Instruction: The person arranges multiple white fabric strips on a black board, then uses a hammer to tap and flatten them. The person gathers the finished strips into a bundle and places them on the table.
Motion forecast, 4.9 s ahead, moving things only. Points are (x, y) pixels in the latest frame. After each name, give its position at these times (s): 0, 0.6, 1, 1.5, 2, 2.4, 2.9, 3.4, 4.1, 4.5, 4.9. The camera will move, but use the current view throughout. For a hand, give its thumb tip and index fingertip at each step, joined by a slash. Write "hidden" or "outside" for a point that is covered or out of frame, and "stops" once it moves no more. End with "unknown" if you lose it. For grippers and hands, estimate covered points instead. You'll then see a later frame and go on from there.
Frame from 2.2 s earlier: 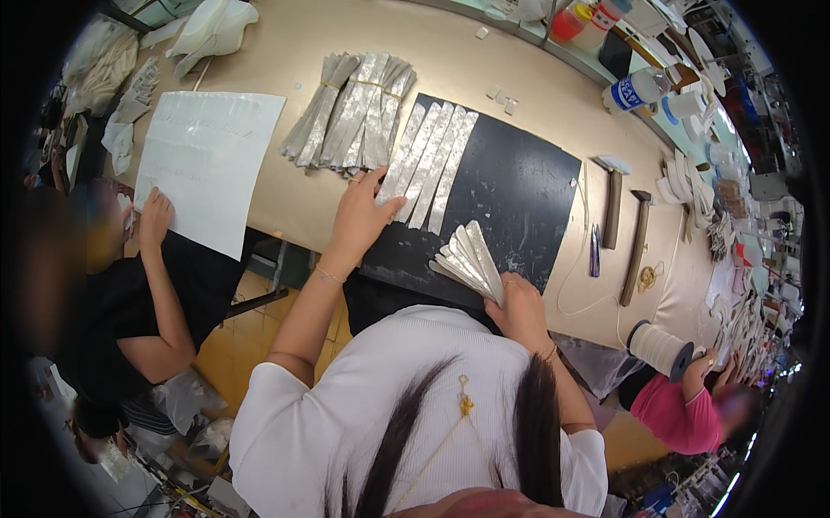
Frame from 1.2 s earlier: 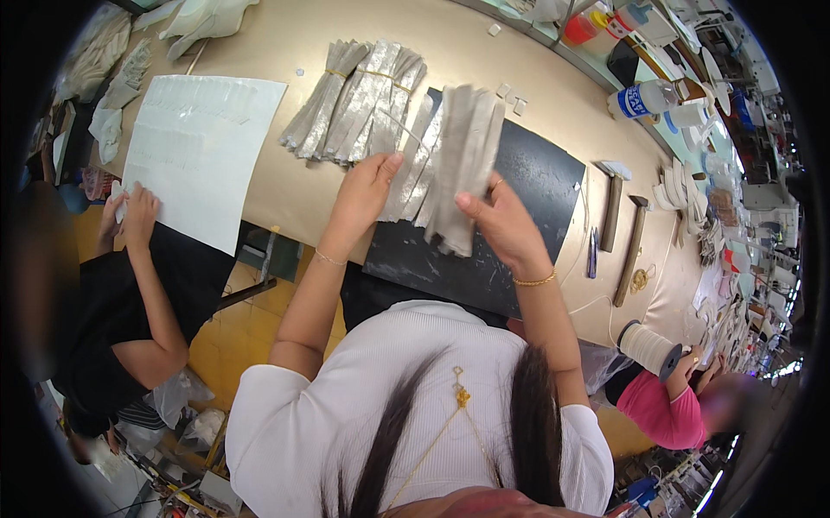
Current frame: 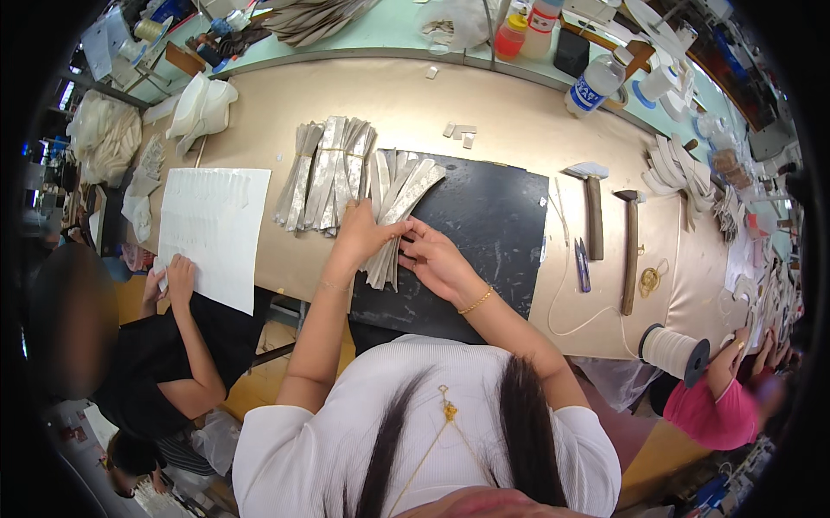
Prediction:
bundle of silvery-white fabric strips: (397, 214) (404, 220) (416, 226) (419, 236) (425, 234) (433, 231) (437, 234) (409, 280) (400, 208) (431, 202) (448, 206)
yellow rubber band: hidden hidden hidden hidden hidden (567, 210) (474, 232) (471, 263) (477, 231) (507, 208) (532, 234)
left hand: (405, 225)/(369, 208) (412, 233)/(397, 209) (406, 221)/(413, 206) (420, 224)/(438, 210) (427, 233)/(443, 210) (442, 241)/(447, 211) (452, 251)/(456, 224) (425, 294)/(435, 274) (403, 215)/(418, 192) (465, 219)/(453, 198) (468, 229)/(455, 176)
right hand: (404, 250)/(391, 219) (411, 257)/(400, 220) (435, 243)/(435, 223) (660, 260)/(663, 269) (678, 252)/(678, 255) (562, 200)/(574, 201) (463, 240)/(487, 185) (466, 313)/(458, 202) (508, 250)/(499, 242) (586, 209)/(572, 172) (511, 265)/(556, 180)

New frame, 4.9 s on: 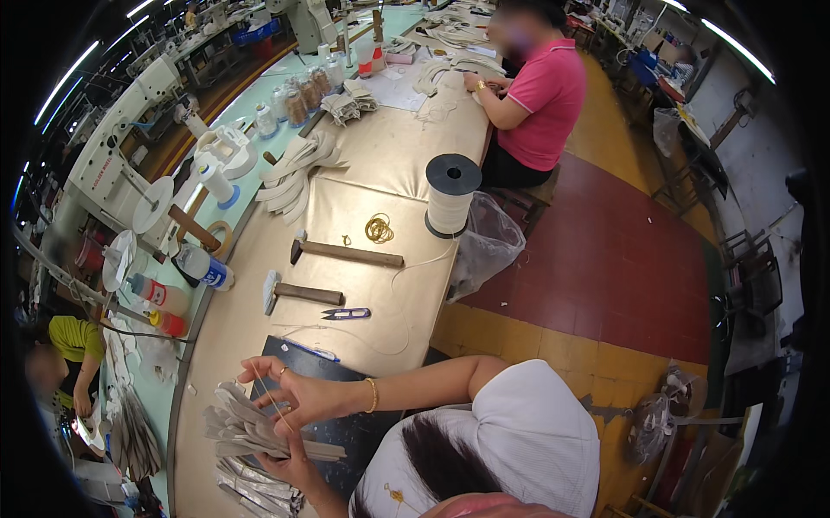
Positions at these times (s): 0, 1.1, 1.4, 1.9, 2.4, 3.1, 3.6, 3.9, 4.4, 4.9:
bundle of silvery-white fabric strips: (266, 436) (288, 451) (274, 450) (260, 476) (221, 511) outside (251, 514) (260, 497) stops
yellow rubber band: (270, 401) (276, 443) (262, 440) (244, 470) (215, 511) outside (233, 517) (245, 499) hidden hidden
left hand: (285, 427)/(247, 424) (289, 454)/(274, 437) (272, 460)/(258, 436) (239, 480)/(243, 459) (213, 514)/(207, 490) outside (239, 505)/(237, 510) (254, 496)/(239, 504) (299, 407)/(273, 404) (293, 410)/(271, 405)
right hand: (277, 432)/(242, 364) (307, 434)/(313, 428) (295, 422)/(299, 416) (301, 448)/(304, 439) outside outside outside outside (367, 486)/(339, 483) (319, 419)/(296, 399)

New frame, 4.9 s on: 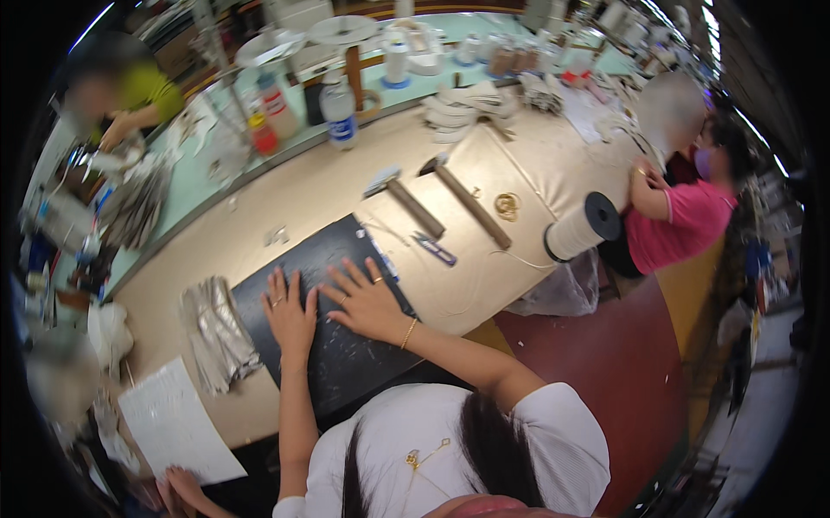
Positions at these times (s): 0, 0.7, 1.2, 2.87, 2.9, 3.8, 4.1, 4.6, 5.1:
left hand: (312, 291)/(294, 272) (320, 292)/(301, 276) (322, 296)/(302, 279) (299, 297)/(290, 280) (299, 296)/(289, 280) (299, 298)/(289, 279) (301, 299)/(290, 280) (294, 303)/(283, 286) (294, 294)/(284, 277)
right hand: (331, 316)/(325, 285) (302, 158)/(301, 141) (304, 129)/(309, 119) (468, 292)/(468, 281) (483, 293)/(484, 280) (477, 188)/(479, 179) (483, 123)/(479, 124) (466, 129)/(470, 129) (499, 280)/(508, 264)

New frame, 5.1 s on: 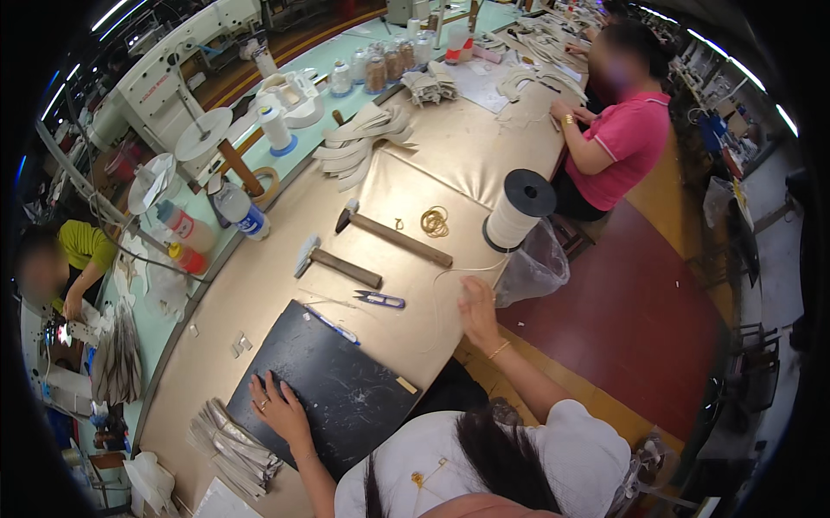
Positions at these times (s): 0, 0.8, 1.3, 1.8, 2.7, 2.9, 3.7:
bundle of curved off-white fabric pieces: (363, 140) (363, 140) (359, 142) (357, 139) (381, 137) (365, 181) (293, 325)
left hand: (282, 386)/(267, 374) (299, 367)/(280, 358) (301, 368)/(281, 359) (302, 370)/(282, 361) (298, 366)/(276, 357) (293, 330)/(262, 313) (302, 333)/(280, 307)
right hand: (459, 298)/(461, 280) (384, 138)/(382, 143) (371, 122)/(369, 133) (354, 126)/(365, 129) (386, 127)/(380, 126) (379, 172)/(369, 163) (317, 309)/(311, 283)

